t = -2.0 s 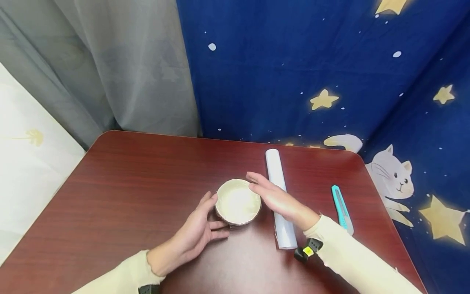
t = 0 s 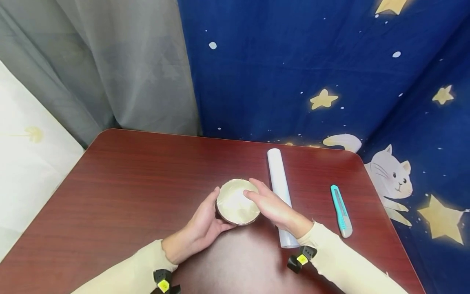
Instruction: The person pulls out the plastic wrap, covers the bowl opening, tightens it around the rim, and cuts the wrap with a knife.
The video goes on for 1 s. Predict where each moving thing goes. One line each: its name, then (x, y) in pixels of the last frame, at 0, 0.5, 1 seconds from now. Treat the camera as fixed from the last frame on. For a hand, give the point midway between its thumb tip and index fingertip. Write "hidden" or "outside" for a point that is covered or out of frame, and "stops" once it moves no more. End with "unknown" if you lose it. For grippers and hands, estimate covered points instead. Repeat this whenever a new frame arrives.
right hand: (243, 185) (248, 186) (239, 204)

